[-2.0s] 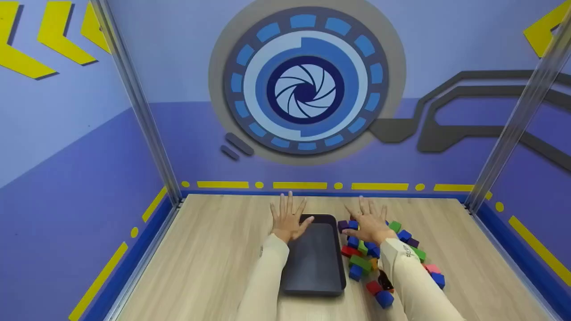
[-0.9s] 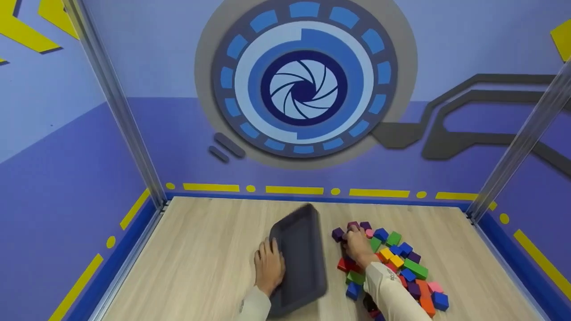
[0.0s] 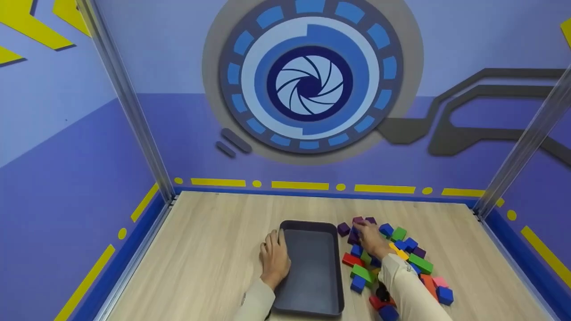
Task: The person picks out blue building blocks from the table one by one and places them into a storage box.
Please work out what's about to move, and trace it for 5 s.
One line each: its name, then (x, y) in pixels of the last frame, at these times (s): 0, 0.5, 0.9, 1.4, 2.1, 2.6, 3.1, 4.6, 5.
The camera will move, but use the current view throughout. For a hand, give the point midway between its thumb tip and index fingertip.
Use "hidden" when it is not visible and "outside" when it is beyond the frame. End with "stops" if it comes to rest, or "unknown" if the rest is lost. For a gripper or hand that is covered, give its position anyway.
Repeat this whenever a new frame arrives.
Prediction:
blue block: hidden (355, 230) (355, 231) (354, 223) (324, 236) (297, 247) (289, 246) stops
left hand: (286, 245) (280, 265) (286, 267) stops
right hand: (360, 234) (360, 237) (360, 235) (360, 229) (329, 239) (303, 248) (296, 244) (359, 252) (359, 247)

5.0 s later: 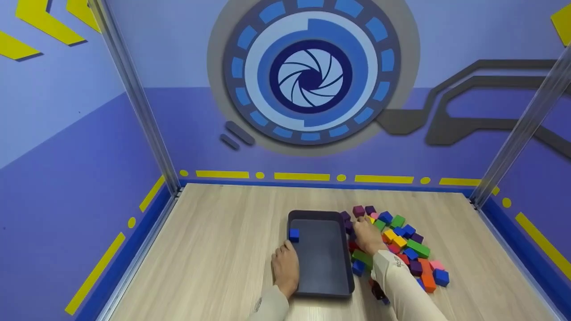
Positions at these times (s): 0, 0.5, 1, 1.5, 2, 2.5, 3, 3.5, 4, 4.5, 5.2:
blue block: (353, 235) (347, 226) (323, 230) (310, 234) stops
right hand: (359, 234) (350, 225) (328, 234) (315, 237) (319, 230) (369, 220) (380, 230) (388, 228) (386, 223) (383, 218) (360, 219)

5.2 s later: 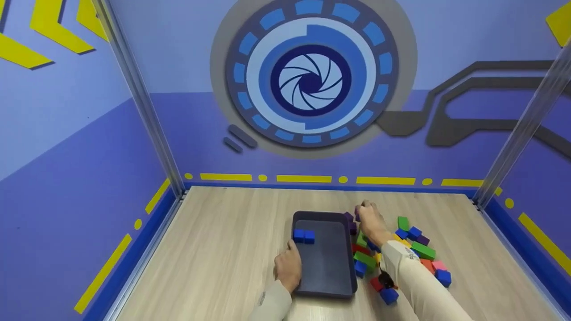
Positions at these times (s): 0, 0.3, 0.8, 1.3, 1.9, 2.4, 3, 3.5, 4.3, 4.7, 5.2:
blue block: hidden (347, 219) (331, 229) (321, 234) stops
blue block: (373, 241) (373, 241) (373, 241) (373, 241) (373, 241) (372, 241) (371, 241) (371, 241) (352, 230) (328, 238) (326, 238)
right hand: (362, 220) (351, 219) (336, 230) (326, 235) (320, 236) (350, 226) (372, 243) (373, 244) (357, 230) (334, 238) (329, 241)

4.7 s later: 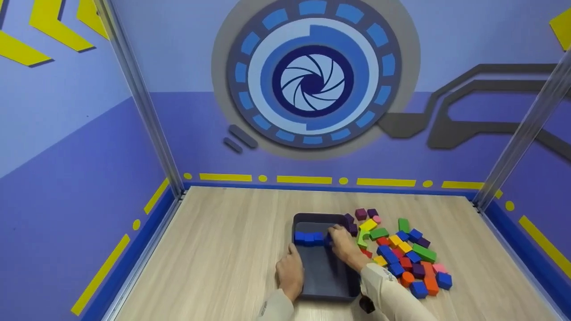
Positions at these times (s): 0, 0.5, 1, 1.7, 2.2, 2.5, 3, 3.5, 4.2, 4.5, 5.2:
blue block: (402, 236) (402, 236) (402, 236) (401, 238) (400, 239) (399, 240) (388, 230) (351, 223) (336, 239) stops

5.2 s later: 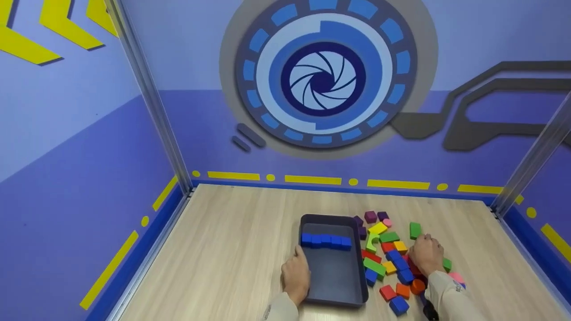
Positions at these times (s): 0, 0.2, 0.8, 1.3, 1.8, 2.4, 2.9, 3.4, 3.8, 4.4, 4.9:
blue block: (418, 245) (416, 246) (409, 249) (374, 227) (347, 240) (316, 255) stops
blue block: (393, 256) (393, 256) (393, 256) (393, 256) (393, 256) (393, 256) (391, 257) (389, 257) (389, 257) (375, 236) (344, 253)
right hand: (419, 246) (417, 250) (413, 251) (377, 228) unknown

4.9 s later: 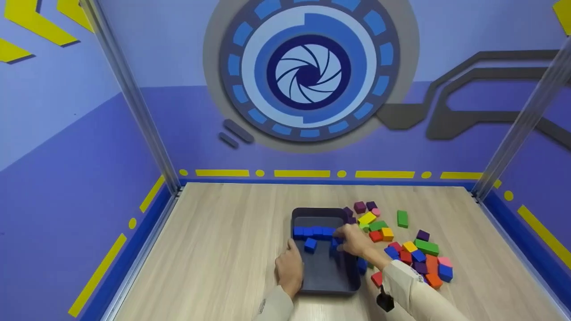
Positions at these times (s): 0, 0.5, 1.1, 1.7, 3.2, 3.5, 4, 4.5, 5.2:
blue block: (335, 243) (323, 251) (320, 246) stops
blue block: (392, 253) (392, 253) (392, 253) hidden (339, 247) (333, 251) stops
right hand: (338, 244) (327, 252) (335, 245) (384, 251) (340, 249) (334, 255) (345, 242) (415, 252) (415, 261)

